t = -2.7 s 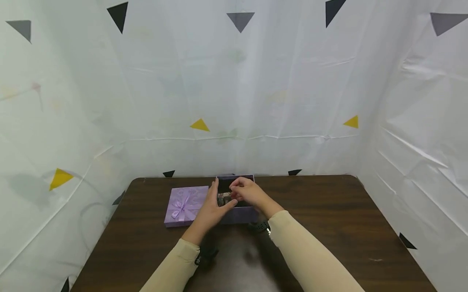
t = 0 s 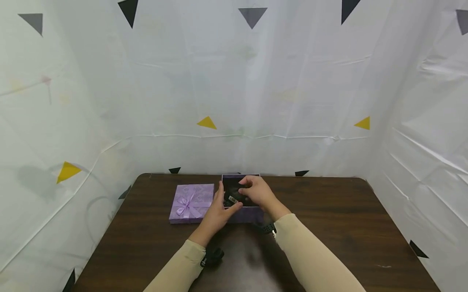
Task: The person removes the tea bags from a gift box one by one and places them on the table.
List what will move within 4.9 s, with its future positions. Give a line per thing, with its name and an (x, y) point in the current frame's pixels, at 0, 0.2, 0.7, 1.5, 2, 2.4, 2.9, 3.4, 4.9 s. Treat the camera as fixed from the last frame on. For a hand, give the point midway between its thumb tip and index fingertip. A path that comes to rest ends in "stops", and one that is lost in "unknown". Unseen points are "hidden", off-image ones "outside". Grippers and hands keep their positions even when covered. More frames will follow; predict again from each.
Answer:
green and yellow tea bag: (236, 194) (238, 187) (260, 175) (288, 189) (278, 195) (277, 197) (277, 192) stops
right hand: (240, 186) (245, 182) (264, 172) (292, 189) (282, 196) (278, 200) (277, 201) (279, 200) (278, 190)

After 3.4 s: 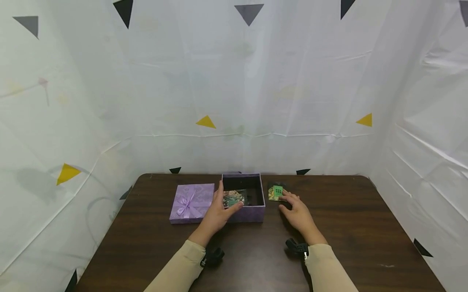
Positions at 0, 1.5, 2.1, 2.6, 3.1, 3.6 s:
right hand: (280, 199) (278, 189) (259, 192) (247, 190) (239, 180) (237, 183)

